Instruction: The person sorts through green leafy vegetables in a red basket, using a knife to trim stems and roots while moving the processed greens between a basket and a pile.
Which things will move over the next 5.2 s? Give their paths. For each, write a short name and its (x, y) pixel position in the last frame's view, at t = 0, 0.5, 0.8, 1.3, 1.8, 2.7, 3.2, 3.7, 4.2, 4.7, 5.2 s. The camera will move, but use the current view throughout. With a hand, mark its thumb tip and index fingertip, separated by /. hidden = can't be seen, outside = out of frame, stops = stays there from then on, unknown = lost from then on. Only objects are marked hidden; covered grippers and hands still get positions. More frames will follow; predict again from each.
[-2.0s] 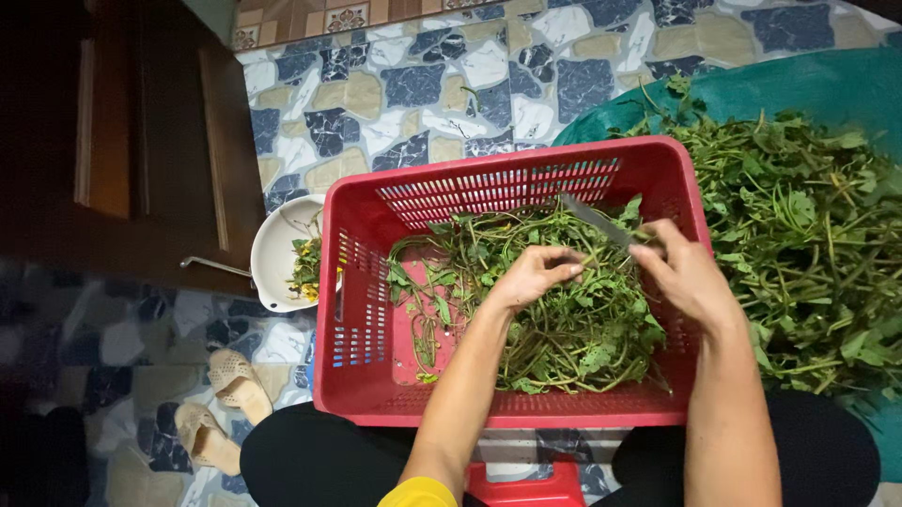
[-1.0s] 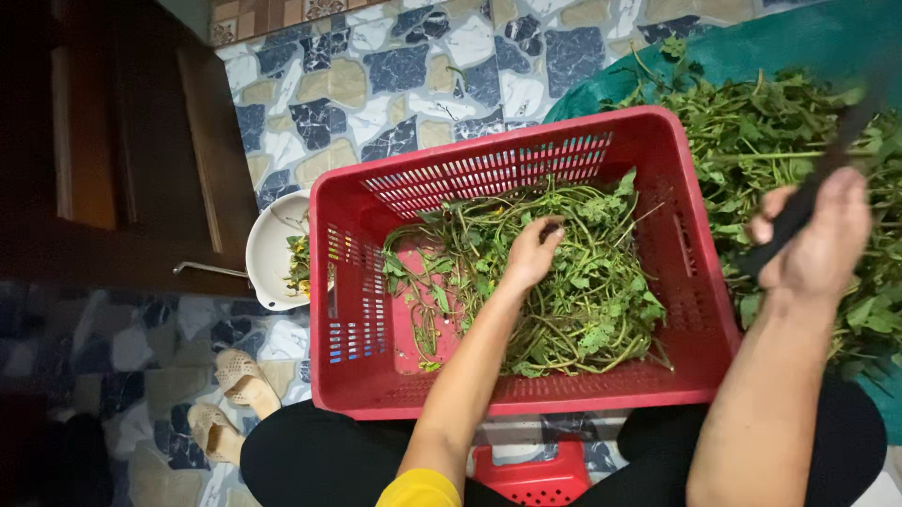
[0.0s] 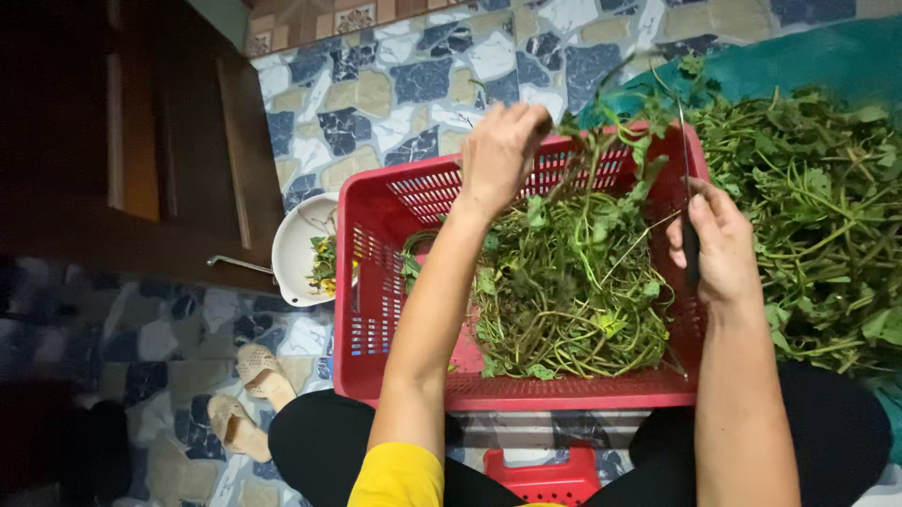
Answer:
black-handled kitchen knife: (688, 197) (610, 255) (615, 251) (630, 268) (676, 226) (681, 141) (795, 101) (664, 153) (808, 100) (654, 183) (645, 193)
long leafy green vine: (599, 134) (589, 210) (594, 247) (607, 272) (640, 206) (636, 140) (597, 154) (580, 189) (605, 166) (605, 188) (601, 191)
left hand: (537, 134)/(539, 123) (550, 241)/(542, 239) (568, 274)/(562, 269) (580, 304)/(576, 299) (612, 232)/(590, 187) (619, 156)/(635, 160) (580, 165)/(588, 168) (570, 186)/(588, 178) (590, 174)/(600, 180) (590, 200)/(598, 202) (583, 193)/(602, 202)
right hand: (696, 198)/(683, 183) (602, 255)/(609, 239) (623, 248)/(618, 266) (631, 262)/(626, 262) (687, 235)/(662, 219) (684, 165)/(695, 136) (798, 126)/(900, 91) (679, 169)/(687, 150) (804, 128)/outside (671, 186)/(667, 178) (650, 198)/(636, 186)

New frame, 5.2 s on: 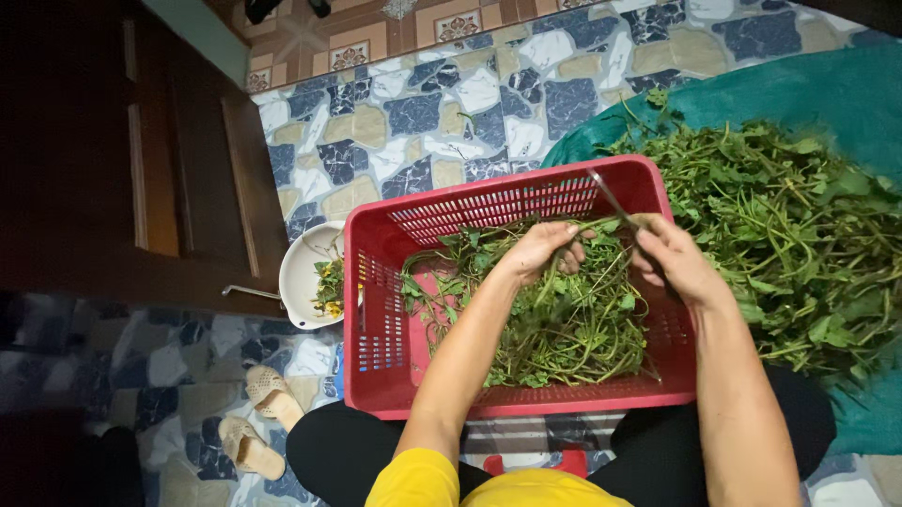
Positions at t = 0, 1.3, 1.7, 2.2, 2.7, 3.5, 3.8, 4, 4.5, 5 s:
black-handled kitchen knife: (631, 228) (617, 240) (611, 221) (577, 243) (577, 244) (601, 231) (621, 225) (598, 243) (627, 231) (740, 234)
long leafy green vine: (592, 225) (582, 241) (579, 248) (577, 237) (585, 237) (588, 235) (575, 235) (588, 236) (620, 224) (764, 183)
left hand: (576, 226)/(593, 234) (572, 258)/(575, 254) (564, 255)/(568, 251) (558, 249)/(562, 238) (559, 251)/(573, 253) (564, 263)/(575, 270) (550, 260)/(561, 268) (565, 260)/(576, 270) (592, 254)/(603, 264) (576, 274)/(571, 272)
right hand: (636, 234)/(623, 221) (622, 260)/(624, 221) (616, 248)/(619, 219) (589, 256)/(603, 207) (597, 259)/(604, 220) (609, 251)/(626, 221) (632, 246)/(631, 229) (607, 252)/(621, 219) (637, 232)/(623, 226) (755, 231)/(726, 224)

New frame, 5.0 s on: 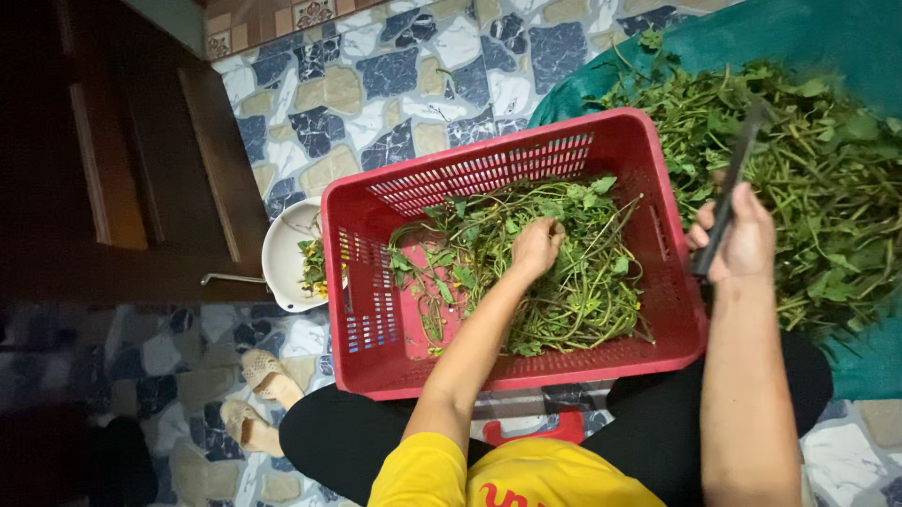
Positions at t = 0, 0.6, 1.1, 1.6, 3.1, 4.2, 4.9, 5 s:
black-handled kitchen knife: (729, 190) (662, 221) (576, 200) (606, 195) (649, 139) (609, 170) (667, 172) (737, 169)
green stem with broad leaves: hidden (545, 195) (595, 187) (581, 191) (586, 194) (579, 195) (627, 164) (741, 101)
left hand: (561, 240)/(557, 237) (544, 207)/(543, 205) (558, 204)/(564, 193) (563, 200)/(576, 194) (571, 214)/(575, 222) (564, 204)/(579, 210) (581, 199)/(578, 188) (573, 219)/(572, 212)
right hand: (744, 187)/(714, 180) (664, 215)/(649, 207) (592, 218)/(601, 162) (624, 210)/(617, 177) (665, 161)/(676, 152) (623, 184)/(634, 165) (670, 173)/(662, 172) (754, 145)/(736, 147)

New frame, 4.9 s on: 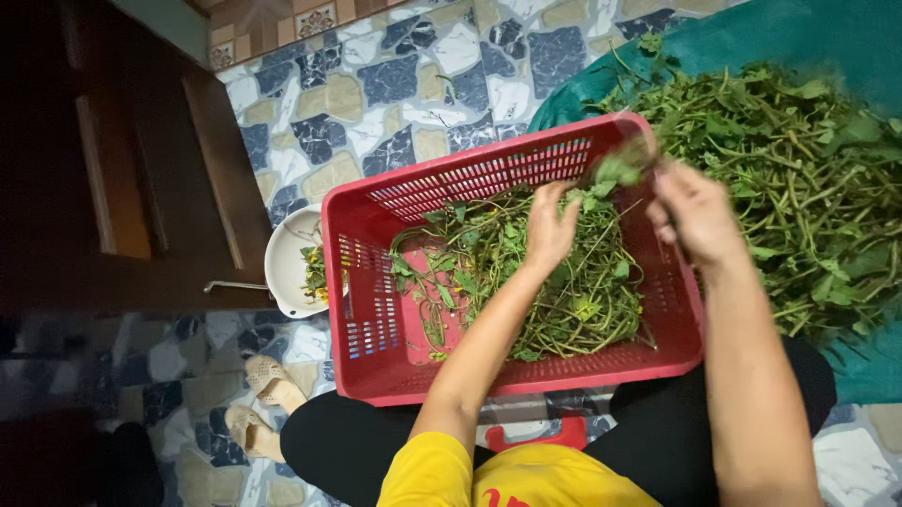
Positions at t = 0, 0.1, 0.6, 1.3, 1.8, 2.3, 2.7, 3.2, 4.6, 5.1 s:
black-handled kitchen knife: (660, 176) (730, 171) (647, 213) (604, 194) (636, 186) (632, 223) (590, 221) (591, 194) (557, 192) (550, 191)
green stem with broad leaves: (620, 169) (731, 105) hidden hidden hidden hidden hidden hidden hidden hidden
thick curved green vine: hidden hidden (459, 217) (577, 196) (600, 185) (548, 149) (539, 160) (553, 189) (555, 177) (560, 183)
left hand: (576, 204)/(574, 193) (570, 224)/(569, 216) (482, 224)/(476, 213) (577, 203)/(583, 202) (578, 197)/(582, 193) (504, 176)/(498, 164) (502, 187)/(498, 175) (538, 205)/(541, 203) (524, 177)/(542, 190) (538, 195)/(540, 185)
right hand: (663, 177)/(655, 176) (745, 147)/(728, 150) (653, 203)/(637, 204) (587, 216)/(587, 198) (613, 204)/(612, 200) (643, 227)/(624, 193) (601, 226)/(592, 195) (599, 221)/(603, 194) (565, 194)/(567, 169) (566, 207)/(582, 158)

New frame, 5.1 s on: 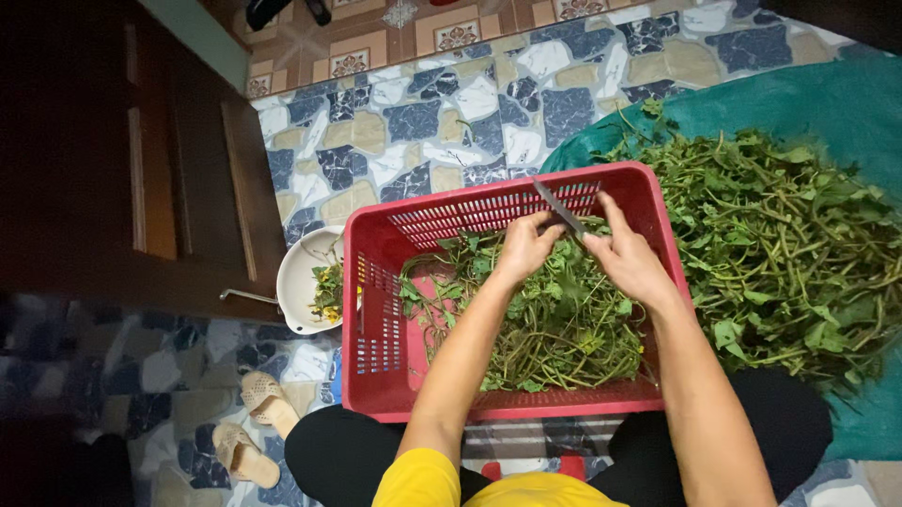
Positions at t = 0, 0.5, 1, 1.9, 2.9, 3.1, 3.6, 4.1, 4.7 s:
black-handled kitchen knife: (574, 225) (589, 221) (602, 219) (676, 206) (748, 135) (622, 209) (637, 212) (575, 247) (624, 237)
thick curved green vine: (581, 220) (584, 209) (588, 210) (616, 196) (599, 206) (612, 199) (589, 229) (578, 232) (545, 233)
left hand: (559, 229)/(561, 220) (558, 220)/(564, 217) (564, 216)/(573, 216) (570, 229)/(582, 236) (580, 227)/(592, 235) (589, 215)/(600, 219) (567, 246)/(573, 237) (563, 255)/(570, 246) (540, 242)/(553, 236)
right hand: (589, 241)/(605, 198) (607, 236)/(609, 202) (612, 235)/(605, 212) (678, 206)/(698, 161) (749, 149)/(826, 117) (640, 218)/(635, 192) (644, 223)/(645, 228) (585, 263)/(598, 206) (632, 233)/(619, 219)

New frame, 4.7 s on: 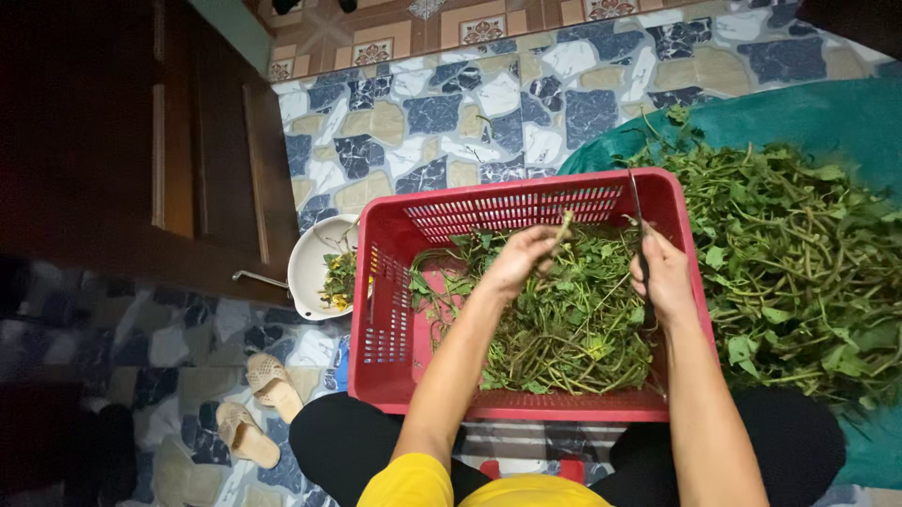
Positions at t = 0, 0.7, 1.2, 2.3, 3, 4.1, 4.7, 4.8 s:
black-handled kitchen knife: (641, 242) (614, 261) (591, 264) (657, 213) (606, 230) (604, 237) (659, 205) (671, 192)
thick curved green vine: (561, 234) (589, 240) (574, 222) (597, 231) (609, 221) (599, 183) (608, 233) (624, 235)
left hand: (555, 242)/(568, 237) (565, 260)/(588, 245) (579, 245)/(590, 233) (592, 247)/(591, 243) (591, 237)/(597, 237) (572, 233)/(578, 224) (585, 248)/(594, 252) (600, 251)/(610, 254)
right hand: (649, 238)/(636, 223) (624, 254)/(600, 235) (607, 275)/(592, 252) (650, 234)/(661, 200) (619, 252)/(629, 211) (624, 250)/(631, 204) (669, 218)/(681, 211) (677, 210)/(693, 203)

